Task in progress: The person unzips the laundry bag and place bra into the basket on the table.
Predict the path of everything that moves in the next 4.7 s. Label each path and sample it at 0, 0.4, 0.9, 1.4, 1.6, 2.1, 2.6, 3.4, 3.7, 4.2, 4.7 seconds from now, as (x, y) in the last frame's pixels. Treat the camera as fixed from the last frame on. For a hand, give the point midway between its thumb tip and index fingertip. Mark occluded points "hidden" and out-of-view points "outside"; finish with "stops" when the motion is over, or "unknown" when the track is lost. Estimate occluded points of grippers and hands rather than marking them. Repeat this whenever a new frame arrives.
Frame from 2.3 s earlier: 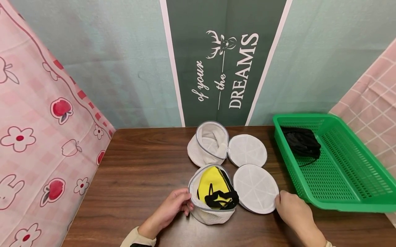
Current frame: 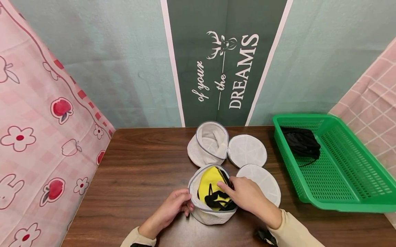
right hand: (229, 190) (228, 193) (228, 191) (227, 188) (227, 185) (222, 194) (224, 206) (228, 205) (232, 201) (239, 197) (245, 195)

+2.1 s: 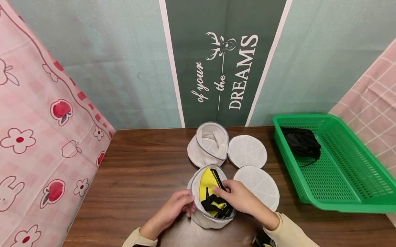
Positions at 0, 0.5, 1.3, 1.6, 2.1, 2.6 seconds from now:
yellow bra with black straps: (214, 192) (214, 193) (214, 193) (215, 191) (219, 188) (222, 187)
right hand: (222, 195) (225, 207) (228, 206) (232, 202) (240, 198) (245, 196)

